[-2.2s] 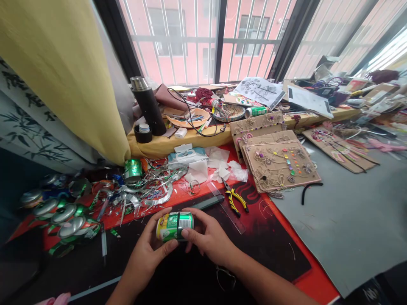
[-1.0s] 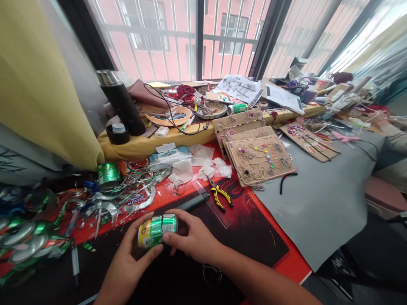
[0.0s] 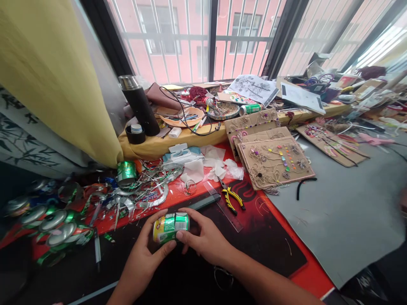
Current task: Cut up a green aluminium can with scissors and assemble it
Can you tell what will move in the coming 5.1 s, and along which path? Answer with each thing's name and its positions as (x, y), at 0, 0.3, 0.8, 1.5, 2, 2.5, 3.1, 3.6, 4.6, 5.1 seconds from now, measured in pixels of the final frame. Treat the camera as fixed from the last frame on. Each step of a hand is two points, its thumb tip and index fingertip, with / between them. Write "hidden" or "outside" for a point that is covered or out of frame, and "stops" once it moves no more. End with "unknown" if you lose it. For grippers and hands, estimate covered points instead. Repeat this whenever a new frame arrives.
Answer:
cut green and yellow aluminium can: (171, 226) (169, 228) (169, 227) (169, 227) (169, 229) (172, 231) stops
left hand: (174, 235)/(165, 211) (172, 235)/(163, 211) (170, 237)/(164, 211) (170, 236)/(163, 213) (169, 238)/(162, 212) (174, 243)/(169, 217) (170, 237)/(167, 215) (173, 239)/(166, 218) stops
right hand: (173, 235)/(175, 213) (176, 228)/(175, 212) (175, 230)/(175, 212) (175, 230)/(174, 209) (173, 238)/(173, 211) (178, 228)/(174, 214) (176, 230)/(173, 214) (175, 231)/(173, 214) (179, 226)/(173, 215) (176, 229)/(174, 214)

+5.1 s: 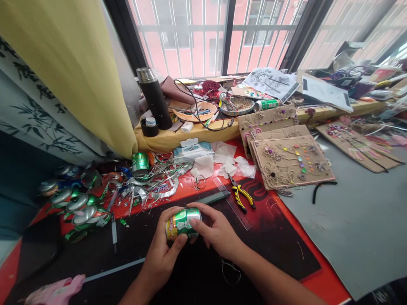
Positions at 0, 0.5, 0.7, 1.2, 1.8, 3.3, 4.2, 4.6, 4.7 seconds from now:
left hand: (183, 231)/(178, 210) (180, 228)/(177, 209) (182, 230)/(177, 209) (182, 230)/(178, 209) (188, 235)/(178, 211) (184, 224)/(179, 208) (174, 218)/(176, 209) stops
right hand: (188, 220)/(185, 207) (187, 223)/(184, 207) (186, 222)/(184, 207) (187, 222)/(184, 209) (187, 222)/(184, 208) (184, 236)/(182, 210) (183, 238)/(180, 213) stops

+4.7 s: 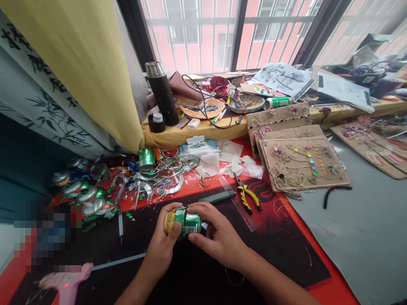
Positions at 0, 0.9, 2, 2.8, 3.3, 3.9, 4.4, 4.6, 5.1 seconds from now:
left hand: (179, 218)/(179, 206) (183, 219)/(181, 207) (181, 217)/(179, 207) (186, 224)/(178, 204) (184, 223)/(178, 202) (190, 225)/(181, 202) stops
right hand: (188, 237)/(185, 213) (189, 236)/(184, 211) (188, 234)/(187, 203) (188, 235)/(191, 202) (189, 236)/(187, 203) (192, 226)/(190, 201) (193, 225)/(190, 201) (192, 225)/(190, 201) (191, 227)/(192, 198)

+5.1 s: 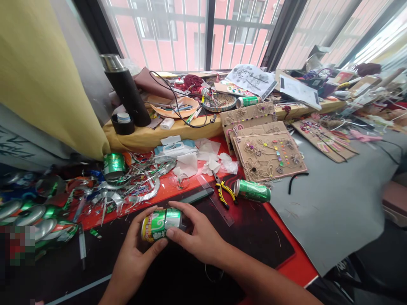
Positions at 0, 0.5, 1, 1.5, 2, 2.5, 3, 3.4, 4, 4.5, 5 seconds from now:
left hand: (166, 230)/(155, 210) (164, 229)/(154, 209) (166, 231)/(156, 209) (160, 228)/(155, 209) (162, 234)/(153, 210) (167, 236)/(160, 208) (163, 234)/(160, 212) (164, 234)/(161, 212) (164, 239)/(161, 215) stops
right hand: (164, 234)/(167, 203) (164, 233)/(167, 203) (165, 230)/(167, 201) (165, 231)/(166, 201) (167, 230)/(169, 199) (171, 223)/(169, 203) (171, 223)/(165, 211) (170, 223)/(166, 211) (171, 223)/(166, 210) (171, 221)/(167, 209) (172, 219)/(169, 208)

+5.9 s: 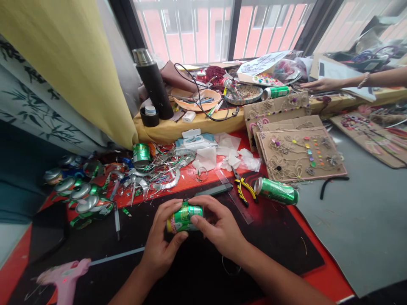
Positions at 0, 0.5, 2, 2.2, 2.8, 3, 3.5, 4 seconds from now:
left hand: (184, 229)/(182, 205) (185, 223)/(178, 198) (190, 223)/(181, 197) (185, 223)/(182, 201) (187, 222)/(184, 204) (190, 227)/(185, 203) (191, 226)/(182, 204) (187, 220)/(181, 202)
right hand: (190, 217)/(187, 204) (192, 214)/(187, 201) (192, 212)/(189, 195) (190, 216)/(187, 199) (190, 213)/(187, 203) (193, 210)/(189, 202) (192, 213)/(187, 203) (185, 225)/(184, 197)

